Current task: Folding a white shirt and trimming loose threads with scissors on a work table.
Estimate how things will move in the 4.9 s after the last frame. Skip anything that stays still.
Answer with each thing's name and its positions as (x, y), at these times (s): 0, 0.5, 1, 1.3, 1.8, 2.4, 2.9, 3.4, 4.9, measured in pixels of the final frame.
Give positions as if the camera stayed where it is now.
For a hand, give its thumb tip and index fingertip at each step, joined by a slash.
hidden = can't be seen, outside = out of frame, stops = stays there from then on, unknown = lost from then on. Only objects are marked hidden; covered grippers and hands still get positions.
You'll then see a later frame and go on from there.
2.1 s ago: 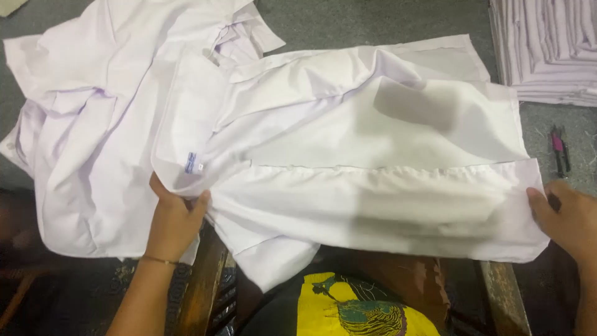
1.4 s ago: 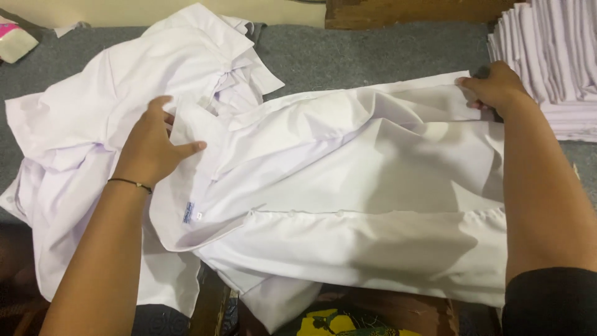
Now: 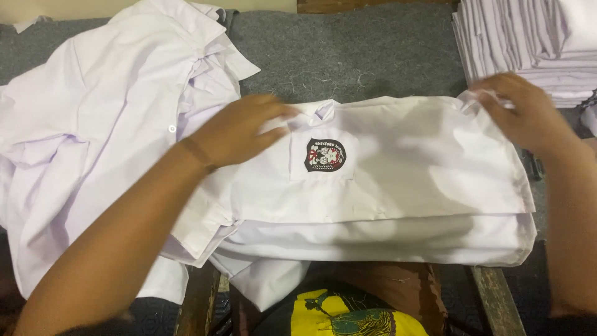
white shirt with crest pocket: (345, 191) (339, 178) (334, 170) (335, 173) (337, 175) (331, 188) (331, 188) (329, 178) (337, 177)
left hand: (289, 128)/(299, 117) (274, 84)/(258, 73) (226, 76)/(201, 103) (218, 110)/(210, 135) (183, 106)/(178, 110) (204, 185)/(202, 131) (312, 186)/(311, 146) (302, 191)/(288, 151) (244, 148)/(222, 119)
right hand: (481, 96)/(473, 89) (455, 84)/(475, 105) (491, 64)/(506, 73) (477, 146)/(498, 159) (499, 145)/(510, 151) (491, 143)/(500, 149) (367, 163)/(354, 142) (431, 68)/(429, 40) (474, 129)/(502, 132)

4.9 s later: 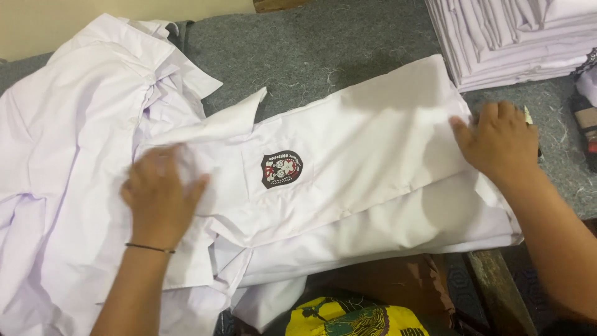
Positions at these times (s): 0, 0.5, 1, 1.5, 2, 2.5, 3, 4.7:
white shirt with crest pocket: (312, 196) (310, 205) (311, 210) (312, 213) (314, 214) (311, 213) (308, 211) (330, 168)
left hand: (208, 180)/(178, 153) (133, 195)/(139, 185) (142, 205)/(140, 192) (147, 209)/(143, 193) (146, 210)/(145, 194) (145, 210)/(143, 195) (143, 210)/(141, 196) (181, 163)/(167, 120)
right hand: (456, 121)/(488, 119) (468, 133)/(484, 141) (399, 158)/(385, 130) (410, 168)/(396, 137) (456, 140)/(444, 114) (479, 116)/(491, 122) (425, 88)/(444, 63) unknown

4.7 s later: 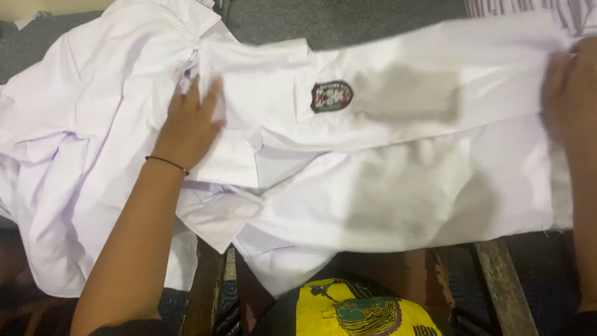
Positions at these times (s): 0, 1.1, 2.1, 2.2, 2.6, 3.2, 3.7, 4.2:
white shirt with crest pocket: (359, 145) (340, 155) (341, 151) (340, 151) (335, 149) stops
left hand: (220, 121)/(215, 78) (239, 226)/(258, 206) (241, 162)/(235, 160) (242, 161)/(235, 157) (230, 157)/(226, 151) (229, 158)/(225, 147) (215, 171)/(213, 153) (216, 167)/(214, 146)

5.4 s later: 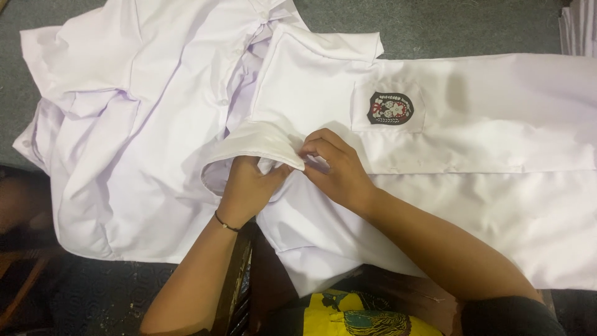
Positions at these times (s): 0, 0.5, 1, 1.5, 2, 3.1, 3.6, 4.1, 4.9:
left hand: (291, 161)/(276, 131) (277, 162)/(271, 140) (305, 188)/(309, 152) (279, 168)/(292, 157) (279, 158)/(294, 151) (290, 159)/(296, 156) (290, 157)/(299, 153) (278, 155)/(292, 158) (251, 172)/(276, 168)
right hand: (301, 163)/(301, 156) (306, 163)/(305, 160) (315, 158)/(306, 158) (308, 160)/(307, 164) (305, 158)/(301, 155) (309, 152)/(305, 151) (311, 150)/(308, 157) (301, 165)/(305, 154) (339, 171)/(338, 165)

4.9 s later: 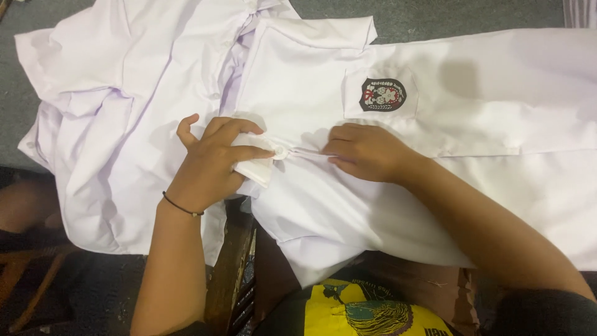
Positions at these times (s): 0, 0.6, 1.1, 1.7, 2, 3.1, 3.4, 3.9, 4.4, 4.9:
left hand: (243, 163)/(267, 159) (260, 206)/(273, 185) (322, 152)/(329, 139) (332, 147)/(332, 145) (334, 146)/(330, 148) (335, 149)/(334, 149) (336, 150)/(336, 149) (332, 146)/(334, 153) (337, 147)/(331, 146) (335, 153)/(330, 156)
right hand: (330, 159)/(329, 153) (359, 150)/(358, 148) (350, 158)/(353, 154) (339, 160)/(344, 154) (341, 162)/(345, 155) (338, 157)/(348, 155) (338, 157)/(346, 156) (338, 154)/(343, 146) (341, 150)/(346, 147) (345, 149)/(347, 148)

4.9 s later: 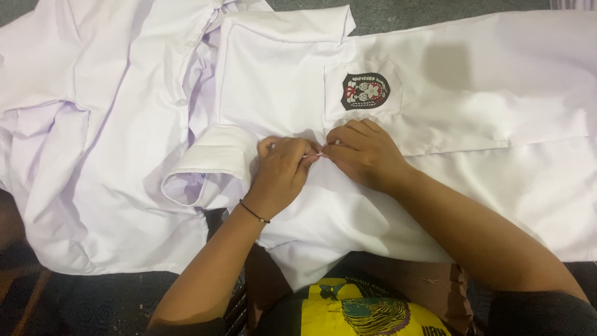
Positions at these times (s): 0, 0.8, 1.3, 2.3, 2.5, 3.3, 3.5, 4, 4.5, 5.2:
left hand: (317, 157)/(312, 160) (303, 162)/(307, 150) (369, 149)/(373, 144) (373, 146)/(371, 144) (373, 152)/(369, 146) (376, 151)/(377, 148) (374, 156)/(378, 149) (371, 153)/(375, 152) (373, 152)/(372, 155) (371, 155)/(370, 159)
right hand: (327, 152)/(329, 151) (387, 156)/(390, 158) (396, 151)/(394, 154) (379, 159)/(381, 153) (380, 160)/(383, 155) (382, 156)/(386, 154) (382, 156)/(387, 154) (384, 155)/(388, 149) stops

